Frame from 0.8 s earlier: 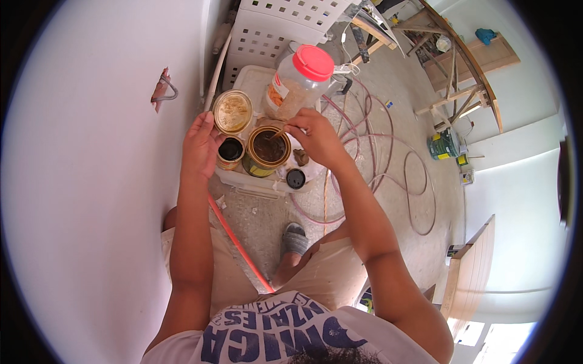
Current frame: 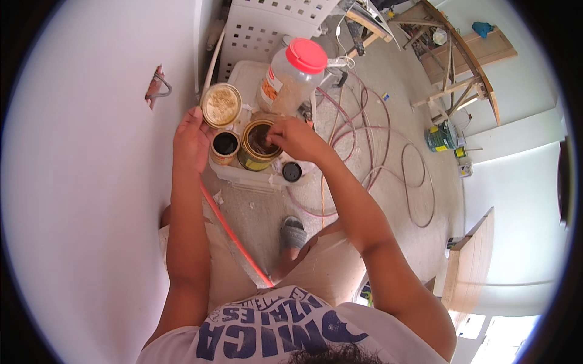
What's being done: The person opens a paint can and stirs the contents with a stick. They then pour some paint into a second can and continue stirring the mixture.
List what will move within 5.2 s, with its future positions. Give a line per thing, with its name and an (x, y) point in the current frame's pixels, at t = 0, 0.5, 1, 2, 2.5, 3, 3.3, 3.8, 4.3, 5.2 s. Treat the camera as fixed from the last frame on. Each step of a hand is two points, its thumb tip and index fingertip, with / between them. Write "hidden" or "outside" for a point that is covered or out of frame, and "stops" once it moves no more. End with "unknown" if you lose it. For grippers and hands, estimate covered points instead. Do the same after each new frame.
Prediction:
wooden stirring stick: (268, 140) (269, 136) (262, 134) (269, 143) (268, 138) (266, 128) (267, 128) (263, 131) (257, 135) (262, 132)
right hand: (269, 141)/(270, 141) (271, 134)/(273, 132) (265, 134)/(267, 134) (270, 139)/(272, 139) (268, 136)/(273, 135) (269, 126)/(270, 128) (267, 129)/(273, 129) (267, 129)/(269, 128) (260, 136)/(264, 133) (263, 132)/(266, 133)

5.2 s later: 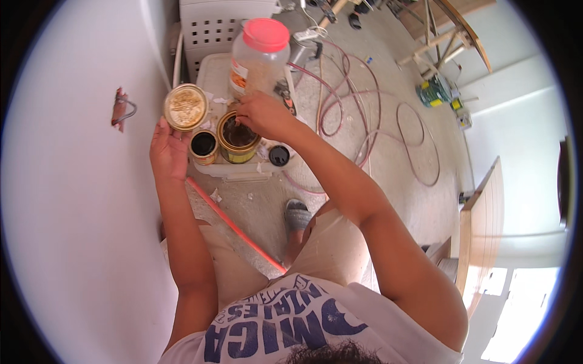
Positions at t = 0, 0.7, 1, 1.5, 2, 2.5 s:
wooden stirring stick: (238, 123) (237, 134) (234, 132) (238, 134) (245, 134) (249, 118)
right hand: (239, 123)/(242, 123) (238, 128)/(242, 128) (238, 129)/(241, 129) (241, 130)/(244, 130) (243, 126)/(245, 125) (258, 109)/(259, 107)

